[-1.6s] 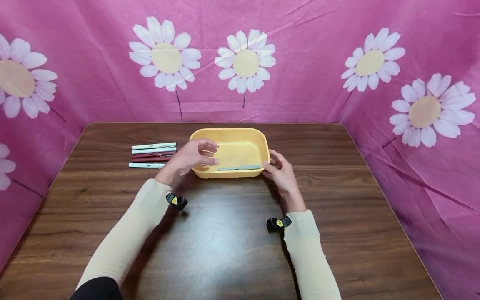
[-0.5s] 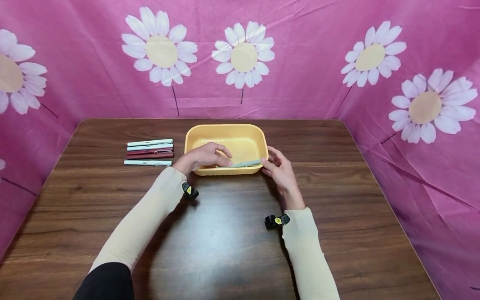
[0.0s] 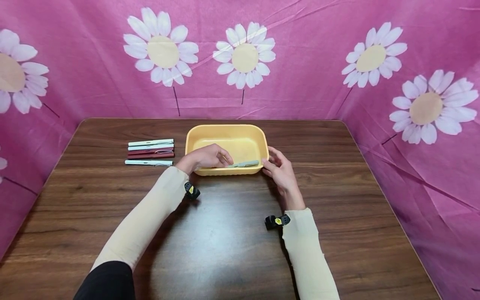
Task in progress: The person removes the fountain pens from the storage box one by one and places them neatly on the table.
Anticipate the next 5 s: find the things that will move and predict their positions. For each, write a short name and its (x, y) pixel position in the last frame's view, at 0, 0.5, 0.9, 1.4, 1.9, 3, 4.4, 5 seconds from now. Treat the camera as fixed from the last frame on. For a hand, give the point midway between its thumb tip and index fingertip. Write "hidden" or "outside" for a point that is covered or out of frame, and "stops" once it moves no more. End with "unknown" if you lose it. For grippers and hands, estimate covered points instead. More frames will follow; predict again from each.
gray-green fountain pen: (239, 164) (239, 163) (240, 156) (233, 146) (219, 139) (194, 141) (155, 156) (152, 163)
left hand: (232, 167) (234, 165) (233, 159) (223, 148) (207, 142) (180, 145) (138, 160) (138, 167)

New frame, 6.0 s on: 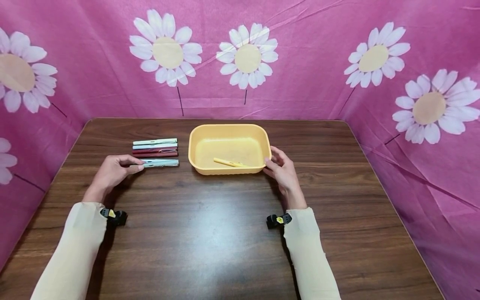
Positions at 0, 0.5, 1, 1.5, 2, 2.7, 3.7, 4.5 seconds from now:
left hand: (144, 165) (144, 165) (144, 164) (142, 160) (145, 150) (165, 148) (184, 141) (204, 140)

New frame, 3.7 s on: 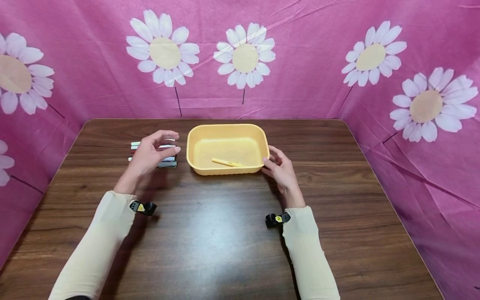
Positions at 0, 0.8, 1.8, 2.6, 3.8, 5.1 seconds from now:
yellow fountain pen: (227, 163) (227, 163) (227, 163) (227, 163) (236, 164) (235, 149)
left hand: (182, 142) (201, 140) (228, 153) (235, 160) (228, 166) (229, 152)

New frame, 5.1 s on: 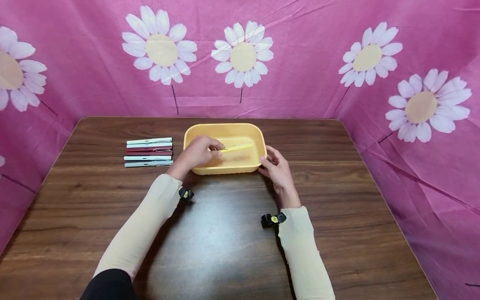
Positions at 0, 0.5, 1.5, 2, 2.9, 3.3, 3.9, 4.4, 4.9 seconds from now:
yellow fountain pen: (233, 148) (229, 147) (210, 136) (198, 132) (170, 128) (161, 127) (156, 128) (150, 130) (155, 132)
left hand: (227, 151) (223, 149) (201, 142) (190, 139) (160, 133) (152, 132) (146, 132) (140, 131) (146, 133)

